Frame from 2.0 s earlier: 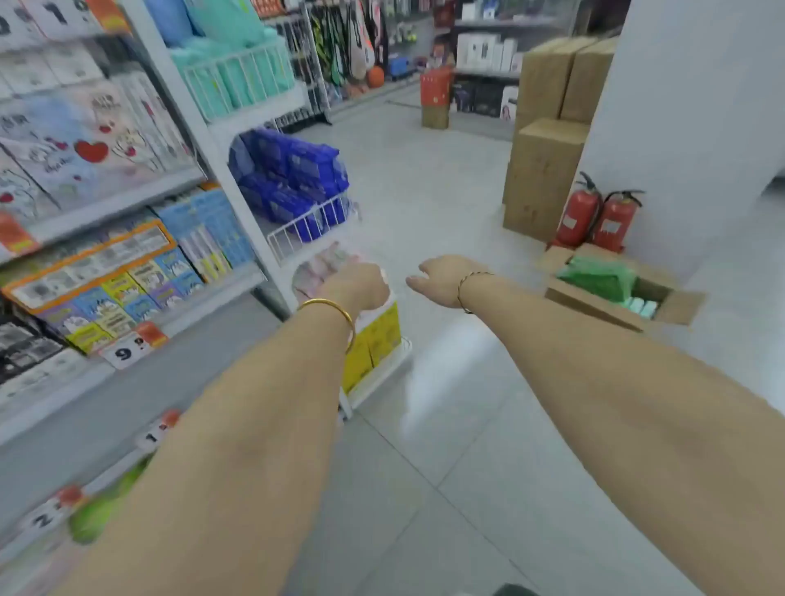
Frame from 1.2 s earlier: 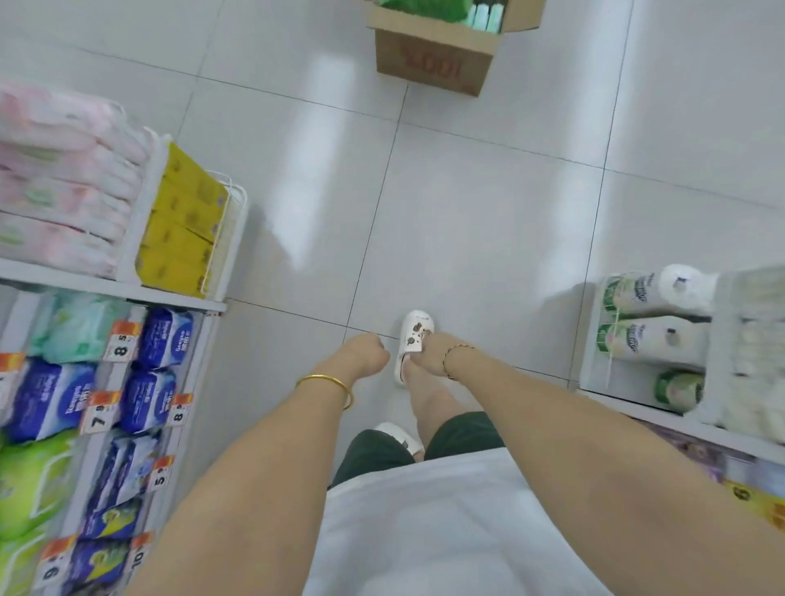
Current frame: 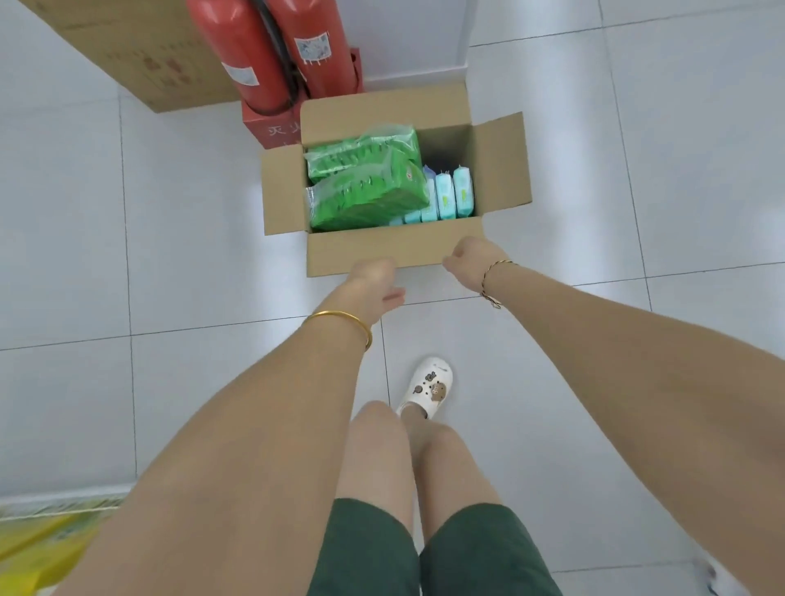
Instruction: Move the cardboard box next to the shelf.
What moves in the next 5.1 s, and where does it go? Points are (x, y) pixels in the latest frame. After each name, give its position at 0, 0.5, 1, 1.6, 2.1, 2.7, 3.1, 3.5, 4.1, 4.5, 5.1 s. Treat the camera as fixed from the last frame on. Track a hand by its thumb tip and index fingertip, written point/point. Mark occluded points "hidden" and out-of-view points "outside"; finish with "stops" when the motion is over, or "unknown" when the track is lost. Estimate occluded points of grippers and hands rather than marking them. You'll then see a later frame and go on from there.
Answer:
open cardboard box: (392, 184) (392, 184) (387, 198) (406, 203) (410, 229) (441, 426) outside outside outside outside outside
plastic-wrapped bundle of green packets: (368, 197) (368, 197) (366, 209) (366, 207) (364, 251) (413, 503) outside outside outside outside outside
plastic-wrapped bundle of green packets: (359, 152) (359, 152) (365, 159) (367, 161) (358, 200) (372, 453) outside outside outside outside outside
left hand: (393, 267)/(391, 269) (434, 207)/(414, 212) (427, 233)/(416, 239) (416, 244)/(409, 245) (428, 280)/(423, 279) (501, 492)/(498, 497) outside outside outside outside outside
right hand: (451, 258)/(459, 270) (451, 146)/(455, 142) (437, 136)/(426, 118) (430, 139)/(427, 140) (412, 162)/(413, 163) (398, 371)/(398, 372) outside outside outside outside outside

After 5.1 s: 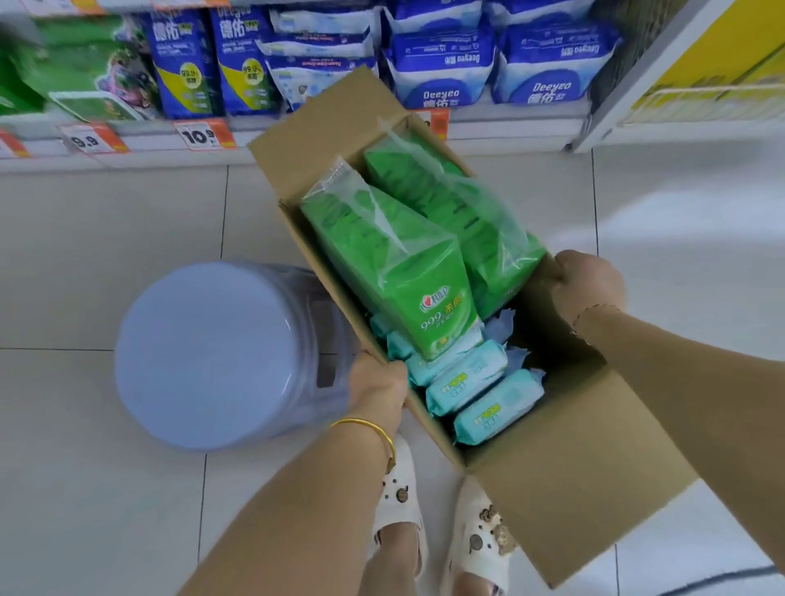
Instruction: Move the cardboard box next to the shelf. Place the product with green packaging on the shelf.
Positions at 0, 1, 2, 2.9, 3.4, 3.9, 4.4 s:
open cardboard box: (448, 307) (470, 221) stops
plastic-wrapped bundle of green packets: (392, 261) (431, 214) (431, 214) (431, 214) (431, 214) (431, 214) (426, 219)
plastic-wrapped bundle of green packets: (456, 215) (454, 148) stops
left hand: (396, 368)/(390, 358) (514, 308)/(497, 314) unknown
right hand: (560, 270)/(562, 281) (615, 207)/(617, 181) unknown

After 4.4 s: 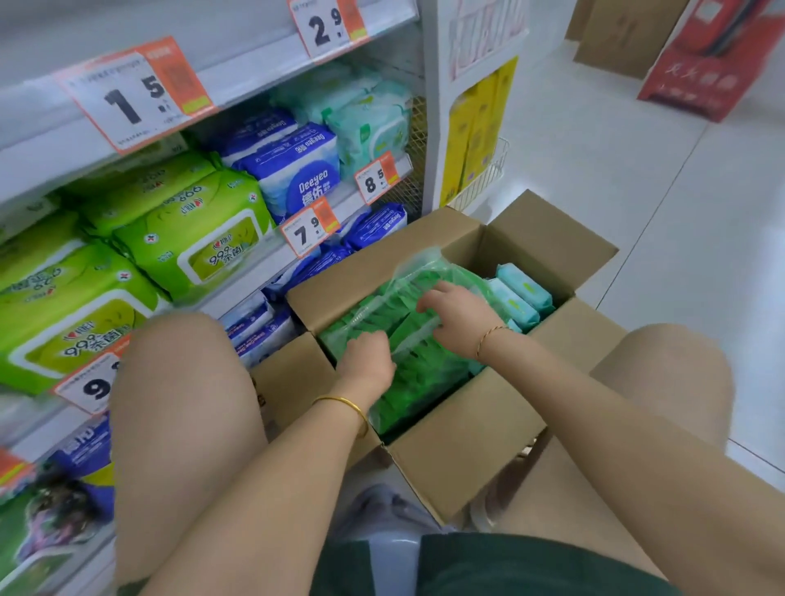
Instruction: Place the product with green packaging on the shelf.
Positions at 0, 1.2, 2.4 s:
plastic-wrapped bundle of green packets: (429, 362) (245, 252) outside
left hand: (388, 358)/(382, 353) (49, 137)/(30, 95) unknown
right hand: (444, 319)/(418, 305) (126, 52)/(166, 88) outside

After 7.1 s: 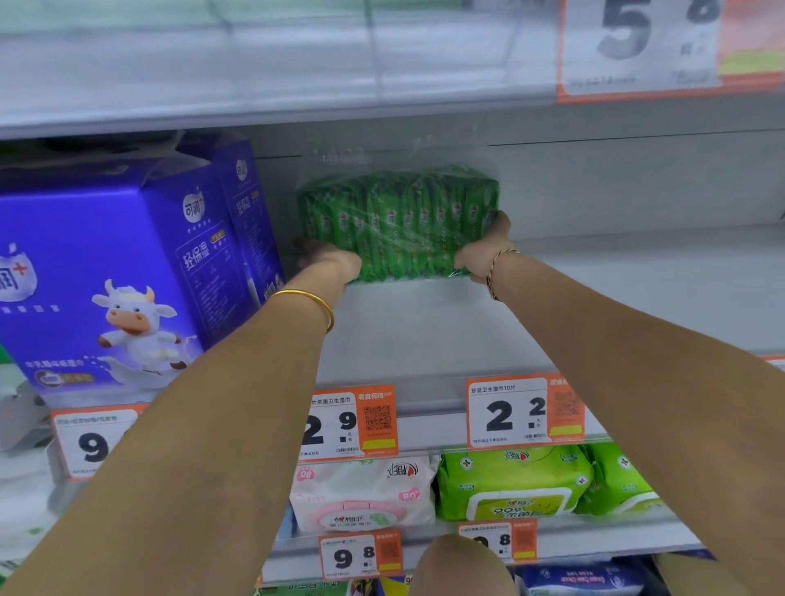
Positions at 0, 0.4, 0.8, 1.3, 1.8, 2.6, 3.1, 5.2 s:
plastic-wrapped bundle of green packets: (400, 225) (398, 220) (397, 219) (385, 207) (385, 207) (385, 207) (385, 207) hidden
plastic-wrapped bundle of green packets: hidden hidden hidden outside outside outside hidden (391, 242)
right hand: (457, 258)/(489, 221) (450, 258)/(489, 214) (459, 265)/(488, 218) outside outside outside outside (459, 247)/(505, 224)

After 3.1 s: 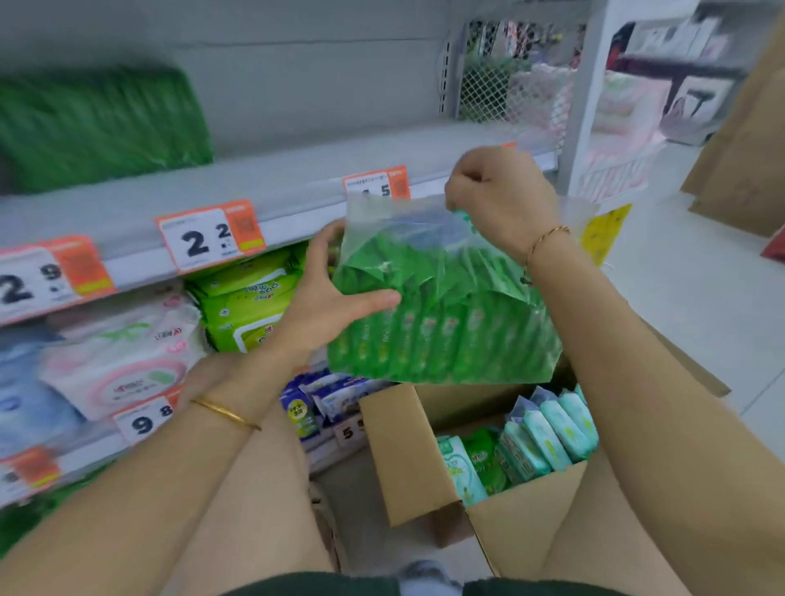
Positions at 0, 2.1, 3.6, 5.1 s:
plastic-wrapped bundle of green packets: (444, 307) (46, 119) hidden (85, 116)
flat green wipes packet: (486, 458) (486, 458) (486, 458) (335, 272)
left hand: (396, 298)/(350, 221) (24, 155)/outside (433, 399)/(446, 392) (344, 300)/(342, 278)
right hand: (451, 183)/(445, 198) (156, 134)/(204, 114) (474, 435)/(464, 419) (356, 231)/(358, 233)

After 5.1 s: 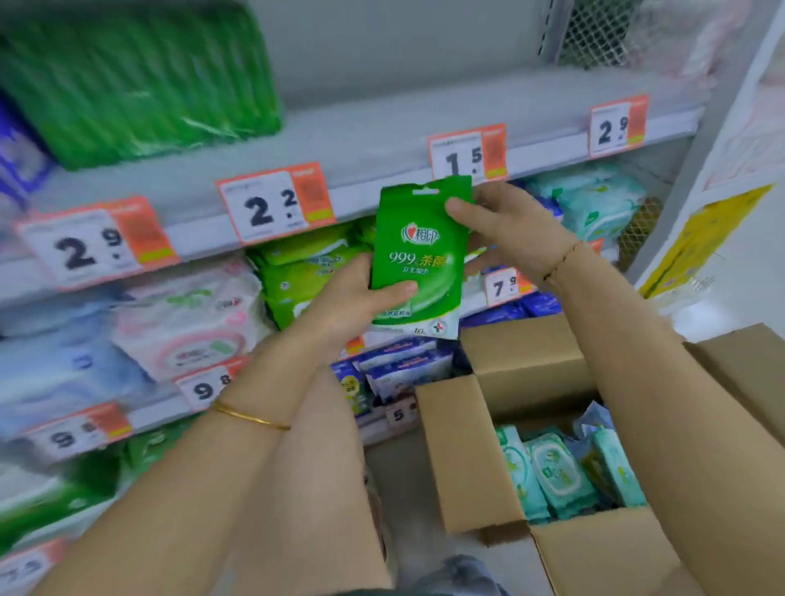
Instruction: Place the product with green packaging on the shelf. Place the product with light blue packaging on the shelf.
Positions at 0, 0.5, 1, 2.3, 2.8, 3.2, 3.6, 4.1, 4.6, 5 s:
flat green wipes packet: (420, 261) (27, 59) (39, 86) hidden hidden hidden hidden hidden hidden hidden
light blue wipes pack with white lid: (562, 473) (562, 473) (562, 473) (562, 473) (552, 485) (558, 457) (537, 407) (578, 341) (667, 240) (688, 37)
left hand: (420, 290)/(419, 262) (57, 105)/(44, 95) (43, 127)/(16, 106) (510, 405)/(515, 393) (502, 402)/(512, 399) (505, 395)/(513, 393) (527, 389)/(525, 373) (576, 323)/(575, 314) (640, 232)/(628, 239) (652, 49)/(646, 34)
right hand: (442, 207)/(442, 209) (89, 79)/(93, 58) (99, 109)/(119, 97) (562, 414)/(556, 409) (538, 463)/(540, 441) (545, 449)/(547, 415) (531, 390)/(526, 385) (591, 303)/(571, 309) (721, 221)/(647, 223) (706, 73)/(696, 88)

